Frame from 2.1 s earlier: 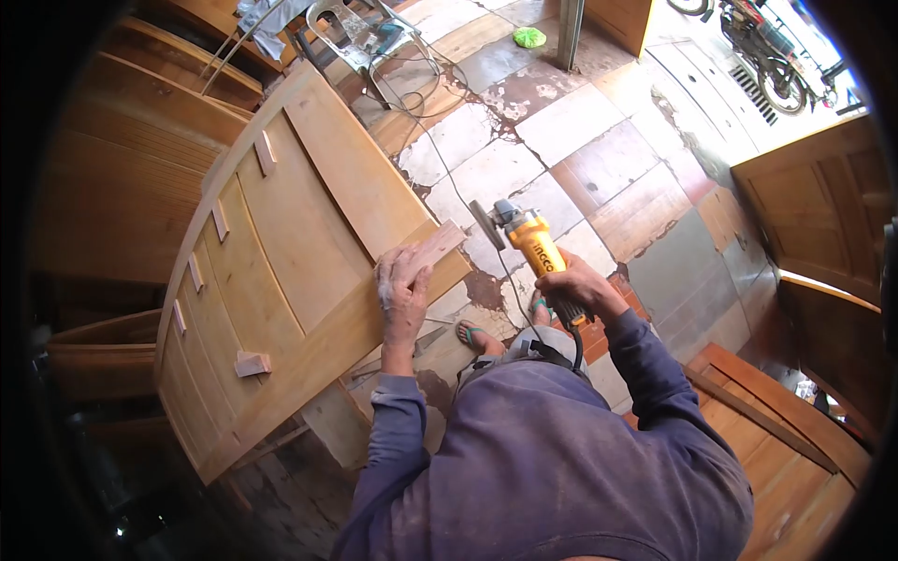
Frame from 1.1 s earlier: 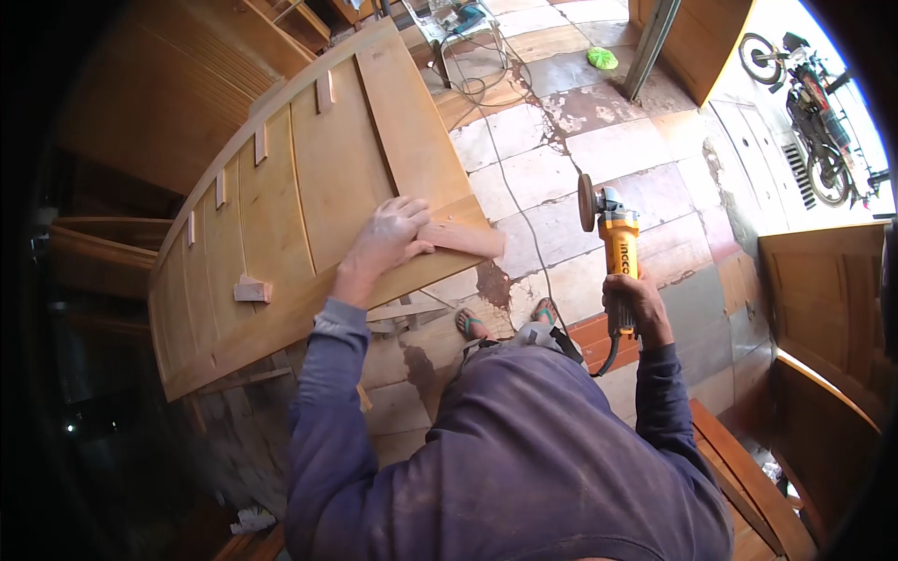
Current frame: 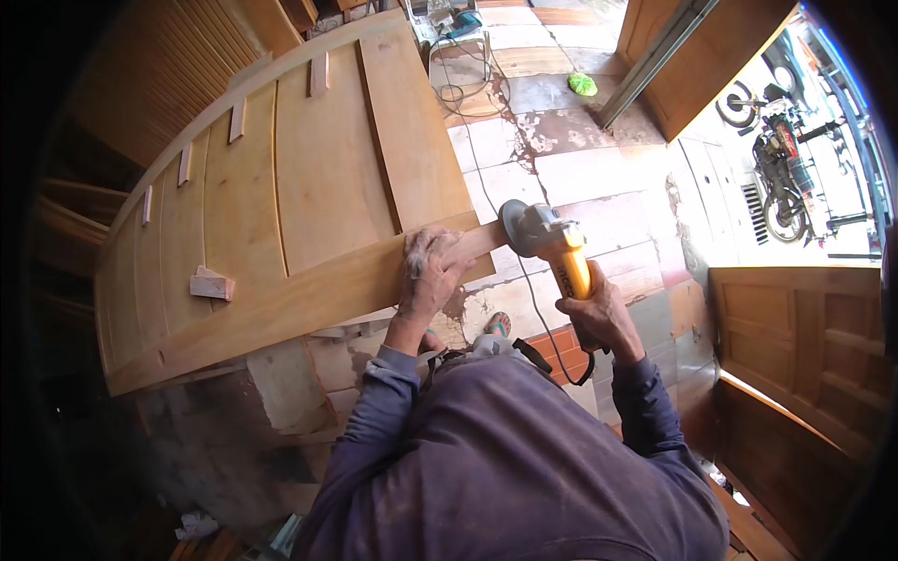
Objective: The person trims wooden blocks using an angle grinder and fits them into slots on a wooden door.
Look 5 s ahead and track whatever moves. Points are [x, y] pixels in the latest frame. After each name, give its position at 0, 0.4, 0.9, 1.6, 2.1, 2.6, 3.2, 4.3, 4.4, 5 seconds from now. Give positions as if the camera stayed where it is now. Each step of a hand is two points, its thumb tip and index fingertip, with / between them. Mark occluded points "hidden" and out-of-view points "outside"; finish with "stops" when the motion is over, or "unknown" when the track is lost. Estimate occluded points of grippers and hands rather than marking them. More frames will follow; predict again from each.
yellow angle grinder: [561, 252] [560, 256] [557, 263] [553, 255] [553, 270] [563, 275] [559, 287] [547, 282] [549, 281] [549, 275]
right hand: [564, 302]/[575, 270] [559, 304]/[562, 278] [557, 308]/[558, 277] [558, 298]/[555, 281] [557, 311]/[556, 295] [562, 314]/[562, 300] [553, 327]/[553, 308] [547, 320]/[545, 307] [548, 321]/[546, 308] [549, 314]/[546, 299]

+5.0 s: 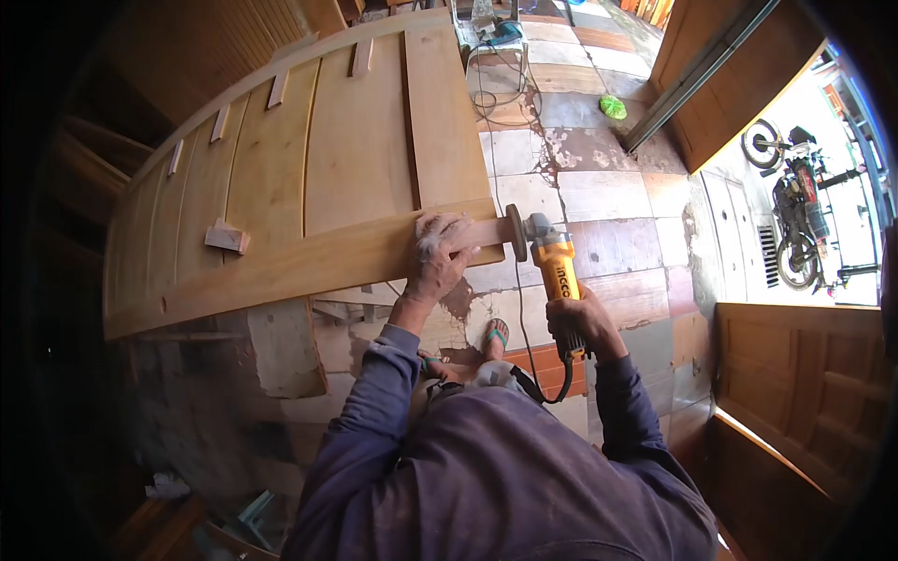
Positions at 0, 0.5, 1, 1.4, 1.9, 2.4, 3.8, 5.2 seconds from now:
yellow angle grinder: [556, 266] [554, 265] [555, 261] [554, 263] [555, 266] [555, 264] [367, 248] [155, 233]
small wooden block: [470, 234] [469, 234] [471, 233] [471, 233] [471, 233] [474, 233] [191, 342] [142, 231]
left hand: [475, 250]/[470, 221] [476, 249]/[470, 220] [476, 250]/[471, 221] [475, 248]/[469, 221] [476, 249]/[472, 219] [476, 249]/[470, 218] [181, 347]/[190, 338] [141, 236]/[142, 231]
right hand: [551, 304]/[551, 291] [550, 303]/[551, 296] [551, 301]/[552, 291] [549, 302]/[551, 293] [549, 305]/[553, 296] [551, 302]/[553, 295] [339, 208]/[340, 188] [152, 263]/[166, 249]

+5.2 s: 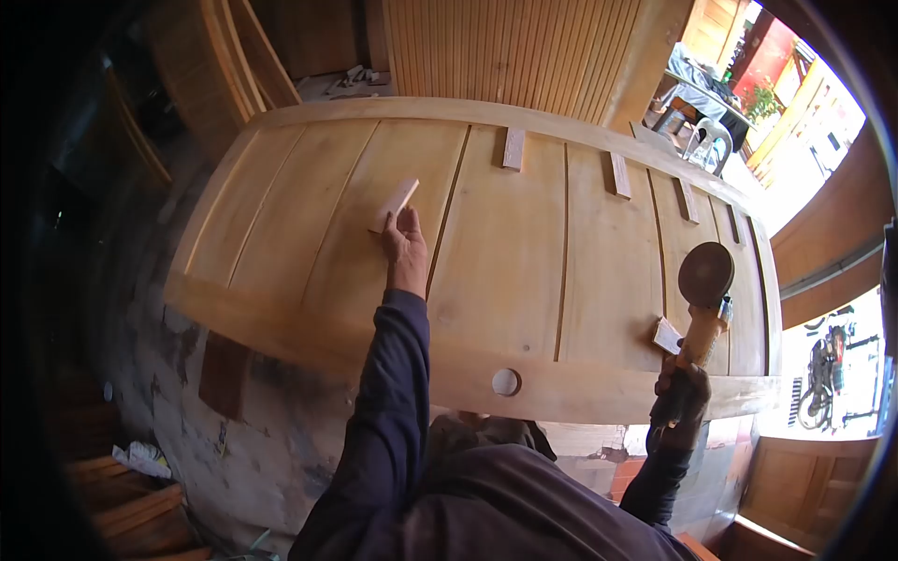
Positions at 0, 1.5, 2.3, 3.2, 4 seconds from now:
yellow angle grinder: [702, 325] [746, 409] [709, 532] [774, 533] [784, 485]
small wooden block: [396, 205] [360, 158] [413, 137] stops
small wooden block: [671, 338] [671, 338] [671, 338] [679, 350] [659, 320]
left hand: [386, 210]/[392, 205] [363, 151]/[363, 149] [468, 217]/[463, 199] [667, 360]/[676, 339] [666, 334]/[656, 317]
right hand: [692, 363]/[682, 345] [725, 428]/[716, 418] [694, 534]/[694, 523] [759, 538]/[760, 527] [774, 492]/[768, 487]

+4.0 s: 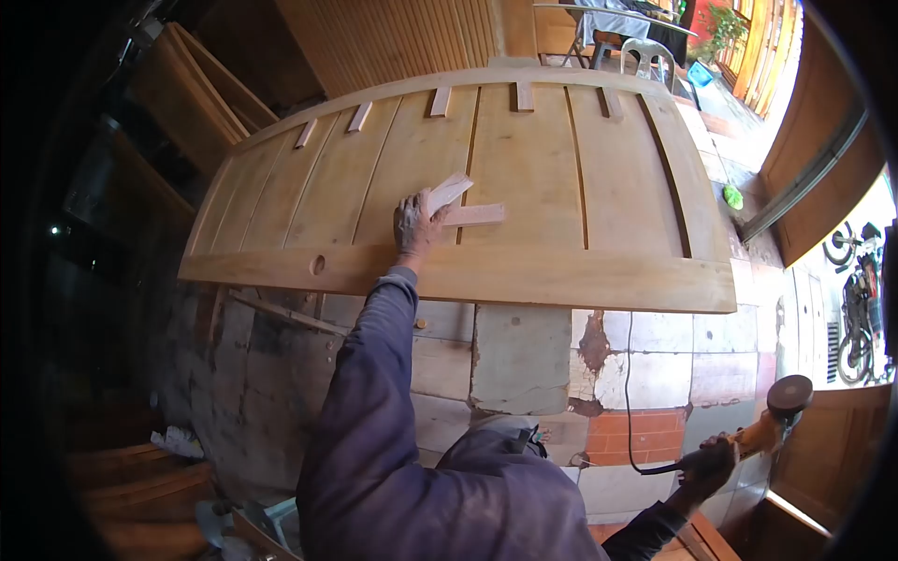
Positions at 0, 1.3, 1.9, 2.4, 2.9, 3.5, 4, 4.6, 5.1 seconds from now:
yellow angle grinder: [758, 435] [806, 338] [768, 310] [772, 306] [770, 296] [767, 307] [766, 309] [775, 320] [779, 322]
small wooden block: [443, 195] [727, 272] [724, 279] [727, 277] [725, 278] [727, 276] stops
left hand: [451, 205]/[429, 191] [727, 283]/[722, 260] [724, 288]/[726, 267] [722, 290]/[724, 268] [721, 290]/[724, 268] [721, 289]/[722, 268] [722, 289]/[724, 267] [735, 281]/[731, 262] [737, 262]/[726, 262]
right hand: [736, 446]/[727, 436] [793, 358]/[793, 354] [767, 341]/[773, 319] [769, 337]/[774, 321] [770, 325]/[773, 310] [764, 335]/[766, 324] [768, 334]/[764, 323] [772, 345]/[769, 334] [776, 346]/[773, 335]

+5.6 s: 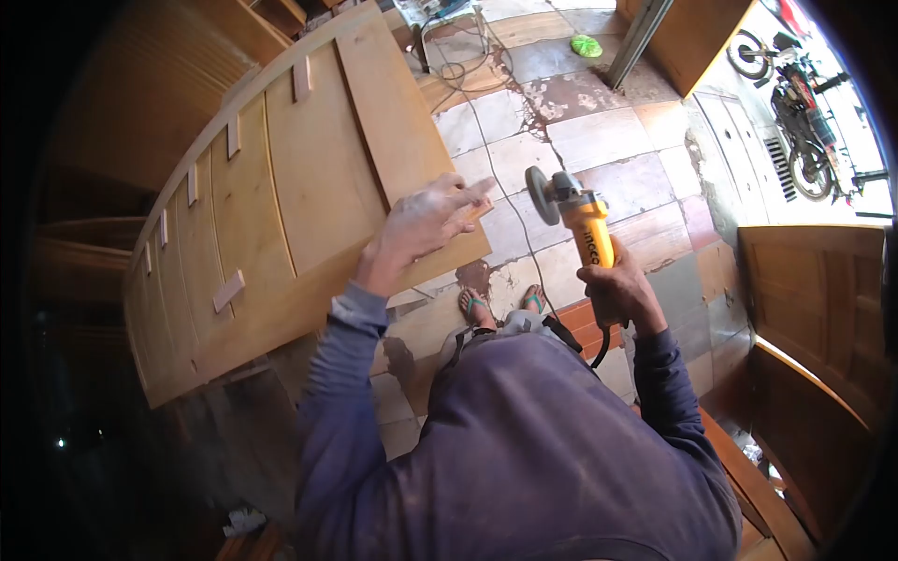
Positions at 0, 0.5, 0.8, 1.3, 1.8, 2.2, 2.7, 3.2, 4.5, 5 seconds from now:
yellow angle grinder: [586, 229] [597, 232] [591, 229] [581, 226] [550, 223] [557, 223] [554, 225] [553, 227] [560, 232] [564, 240]
small wooden block: [463, 212] [414, 226] [418, 234] [453, 220] [452, 222] [447, 221] [443, 225] [438, 218] [441, 217] [448, 226]
left hand: [475, 220]/[492, 182] [409, 219]/[426, 193] [407, 238]/[419, 216] [454, 234]/[443, 217] [449, 234]/[441, 222] [442, 230]/[435, 216] [433, 237]/[426, 222] [431, 232]/[426, 221] [432, 234]/[428, 216] [447, 241]/[429, 214]
right hand: [582, 271]/[588, 247] [589, 271]/[596, 249] [585, 270]/[591, 247] [577, 275]/[587, 242] [552, 274]/[567, 233] [554, 273]/[565, 241] [550, 272]/[562, 242] [554, 280]/[563, 243] [560, 286]/[565, 248] [563, 291]/[573, 256]

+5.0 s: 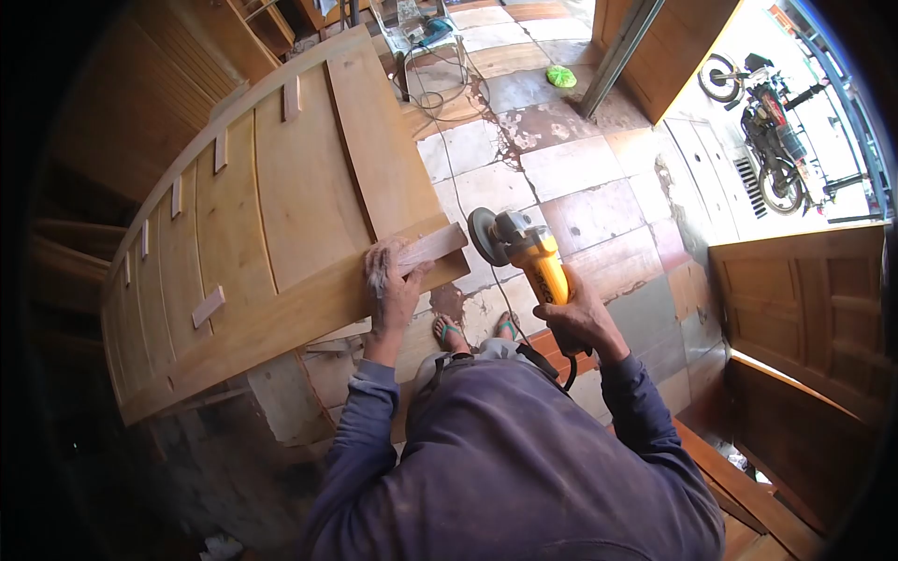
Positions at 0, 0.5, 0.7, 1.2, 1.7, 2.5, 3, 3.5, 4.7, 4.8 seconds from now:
yellow angle grinder: [539, 261] [528, 253] [530, 249] [527, 252] [522, 258] [522, 262] [534, 255] [531, 253] [560, 223] [550, 228]
small wooden block: [429, 248] [426, 249] [429, 249] [428, 251] [427, 251] [437, 249] [438, 238] [441, 237] [362, 300] [348, 317]
left hand: [428, 262]/[411, 236] [425, 266]/[409, 244] [425, 266]/[410, 244] [424, 268]/[410, 245] [425, 266]/[411, 244] [426, 265]/[415, 243] [428, 253]/[423, 242] [428, 252]/[422, 244] [336, 307]/[358, 289] [325, 325]/[346, 307]
right hand: [539, 308]/[548, 276] [531, 304]/[545, 269] [531, 299]/[542, 265] [527, 298]/[537, 273] [525, 306]/[535, 274] [524, 303]/[526, 283] [531, 302]/[544, 271] [526, 297]/[539, 269] [552, 263]/[555, 253] [542, 270]/[546, 260]

